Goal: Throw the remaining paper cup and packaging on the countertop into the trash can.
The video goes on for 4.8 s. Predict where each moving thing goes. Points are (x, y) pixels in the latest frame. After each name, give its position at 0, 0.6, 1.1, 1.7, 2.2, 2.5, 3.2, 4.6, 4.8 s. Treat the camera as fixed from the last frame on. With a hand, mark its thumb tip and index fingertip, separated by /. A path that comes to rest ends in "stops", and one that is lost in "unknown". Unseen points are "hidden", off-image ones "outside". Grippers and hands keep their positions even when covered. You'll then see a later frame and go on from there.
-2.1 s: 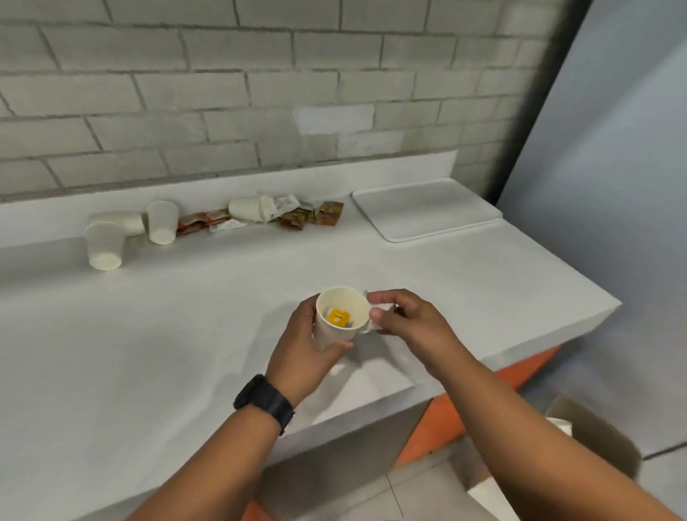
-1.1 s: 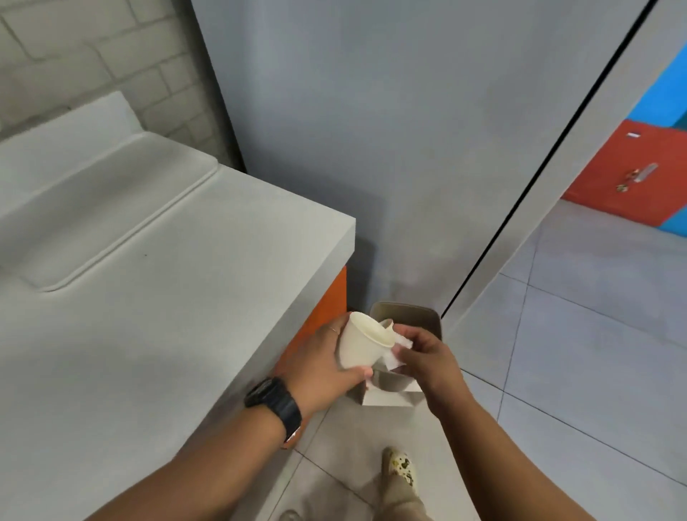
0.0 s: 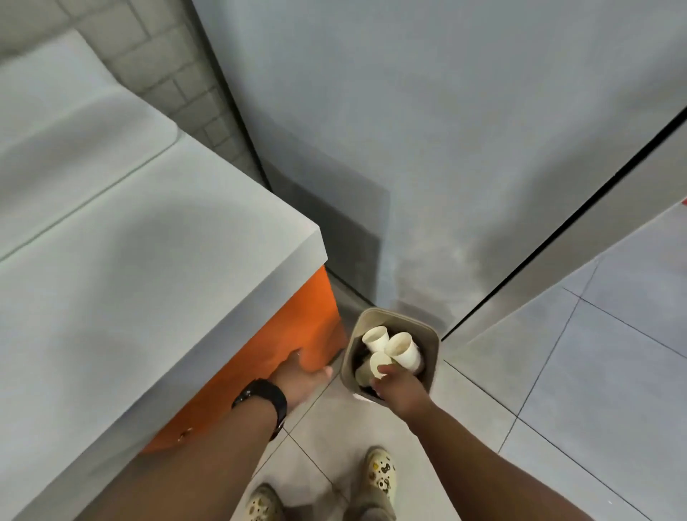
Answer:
left hand: (338, 367)/(304, 349) (140, 471)/(145, 431) outside outside outside outside outside outside outside
right hand: (371, 383)/(373, 371) (179, 398)/(162, 407) outside outside outside outside outside outside outside

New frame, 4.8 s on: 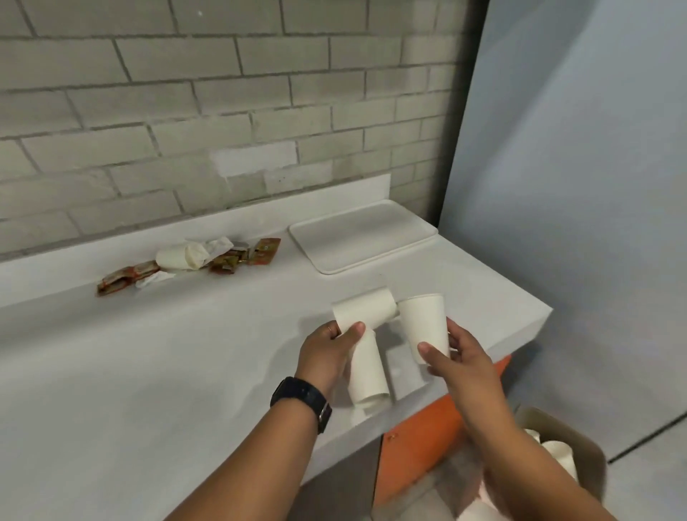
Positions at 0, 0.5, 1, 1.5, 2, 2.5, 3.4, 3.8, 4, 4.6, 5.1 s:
white paper cup: (366, 370) (470, 387) (526, 438) (527, 460) (544, 462) stops
white paper cup: (365, 309) (470, 329) (535, 394) (524, 420) (553, 436) stops
white paper cup: (424, 328) (533, 360) (611, 444) (566, 488) stops
paper cup stuffed with tissue: (180, 257) (180, 257) (180, 257) (180, 257) (180, 257) (180, 257) (180, 257) (180, 257) (180, 257) (180, 257) (195, 254)
left hand: (362, 326)/(363, 331) (480, 340)/(476, 340) (551, 391)/(549, 392) (559, 415)/(545, 417) (554, 422)/(524, 413) (542, 398)/(522, 392) (410, 332)/(398, 328) (284, 333)/(278, 330) (240, 325)/(235, 322) (194, 269)/(179, 263) (193, 248)/(183, 238)
right hand: (420, 345)/(437, 316) (540, 373)/(561, 349) (613, 439)/(638, 436) (610, 476)/(616, 484) (615, 470)/(611, 474) (564, 407)/(557, 406) (439, 313)/(429, 309) (325, 311)/(319, 308) (291, 307)/(287, 305) (267, 282)/(267, 280) (244, 263)/(255, 259)

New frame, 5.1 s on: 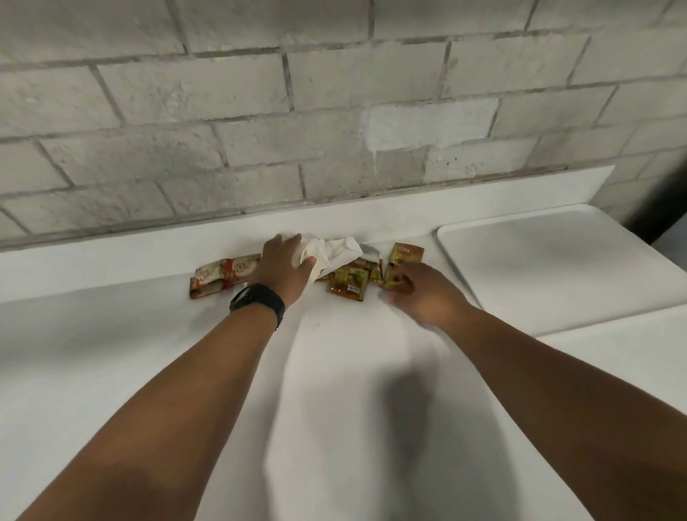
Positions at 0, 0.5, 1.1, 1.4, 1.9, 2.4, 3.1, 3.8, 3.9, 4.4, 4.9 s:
paper cup stuffed with tissue: (307, 258) (304, 274) (402, 379) (562, 438) outside outside outside outside outside outside outside
red and gold sachet: (403, 264) (405, 293) (488, 371) (634, 423) outside outside outside stops
left hand: (309, 256)/(296, 233) (278, 272)/(288, 243) (372, 370)/(386, 327) (511, 411)/(524, 365) outside outside outside outside outside outside outside
right hand: (380, 294)/(392, 284) (406, 316)/(396, 309) (505, 394)/(491, 381) outside/(680, 399) outside outside outside outside outside outside outside

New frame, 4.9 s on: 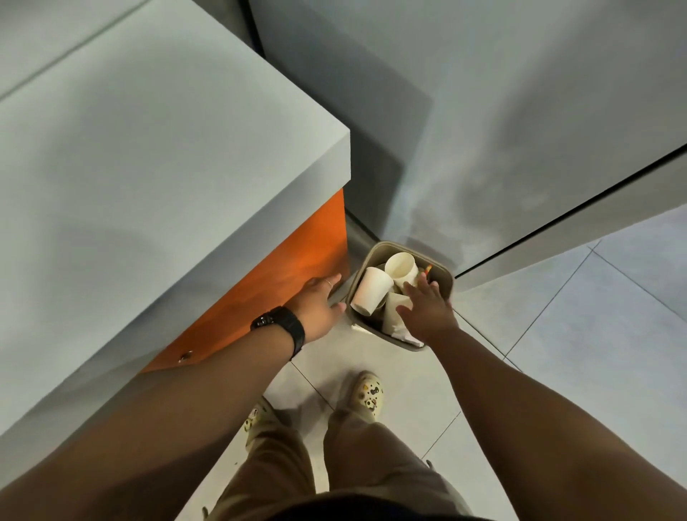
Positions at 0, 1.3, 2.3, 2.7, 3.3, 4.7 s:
red and gold sachet: outside outside outside outside outside (41, 218)
left hand: (345, 301)/(339, 271) outside outside outside outside outside
right hand: (398, 305)/(405, 282) outside outside outside outside (90, 200)/(17, 178)

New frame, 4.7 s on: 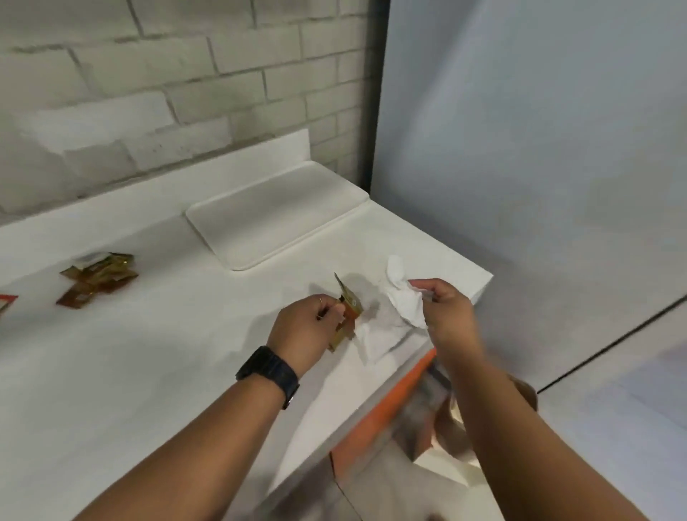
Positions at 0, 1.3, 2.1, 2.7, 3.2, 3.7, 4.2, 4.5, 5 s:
red and gold sachet: (346, 312) (537, 392) stops
red and gold sachet: (5, 304) (5, 304) (5, 304) (5, 304) (5, 304) (5, 304) outside (6, 318) (18, 334)
large crumpled white tissue: (404, 294) (533, 423) (538, 434) stops
thin crumpled white tissue: (374, 329) (478, 391) (467, 382) stops
red and gold sachet: (104, 277) (104, 277) (104, 277) (104, 277) (104, 277) (104, 277) (81, 272) (86, 278) (109, 282)
left hand: (340, 302)/(348, 315) (513, 402)/(503, 397) (496, 340)/(491, 339) (330, 305)/(325, 297) (126, 338)/(125, 328) (4, 333)/(1, 326) outside outside outside/(3, 351)
right hand: (413, 301)/(404, 288) (560, 431)/(540, 413) (514, 322)/(499, 311) (368, 301)/(357, 291) (203, 316)/(197, 307) (123, 300)/(124, 292) (61, 288)/(78, 246) (83, 283)/(89, 270) (120, 274)/(116, 277)

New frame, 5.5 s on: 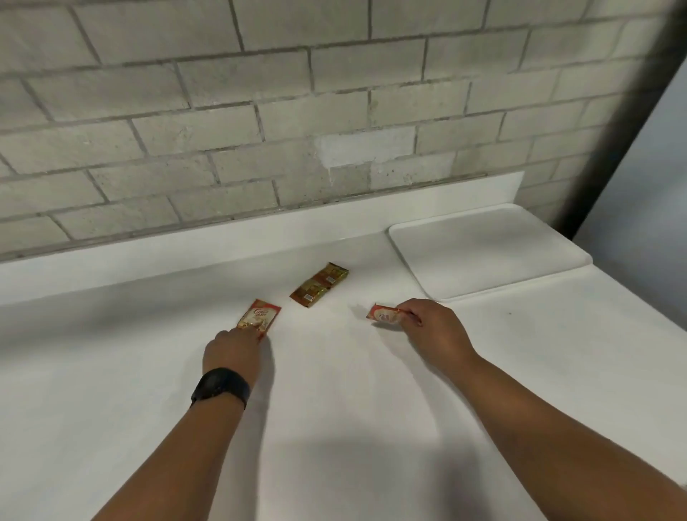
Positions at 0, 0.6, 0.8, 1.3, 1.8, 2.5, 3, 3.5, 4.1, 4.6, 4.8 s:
red and gold sachet: (257, 320) (411, 360) (559, 390) outside outside outside hidden hidden hidden hidden hidden
red and gold sachet: (389, 315) (533, 361) (649, 395) outside outside outside hidden hidden hidden hidden hidden
gold and brown double sachet: (320, 284) (320, 284) (320, 284) (320, 284) (320, 284) (320, 284) (320, 284) (320, 284) (320, 284) (320, 289) (325, 298)
left hand: (255, 332)/(253, 333) (387, 367)/(392, 368) (520, 396)/(542, 397) outside outside outside outside (437, 356)/(425, 336) (333, 367)/(305, 340) (330, 369)/(302, 350) (328, 368)/(302, 343)
right hand: (405, 315)/(394, 314) (559, 365)/(542, 362) (686, 406)/(661, 396) outside outside outside outside (468, 348)/(460, 341) (338, 314)/(334, 305) (321, 303)/(311, 287) (337, 303)/(326, 302)

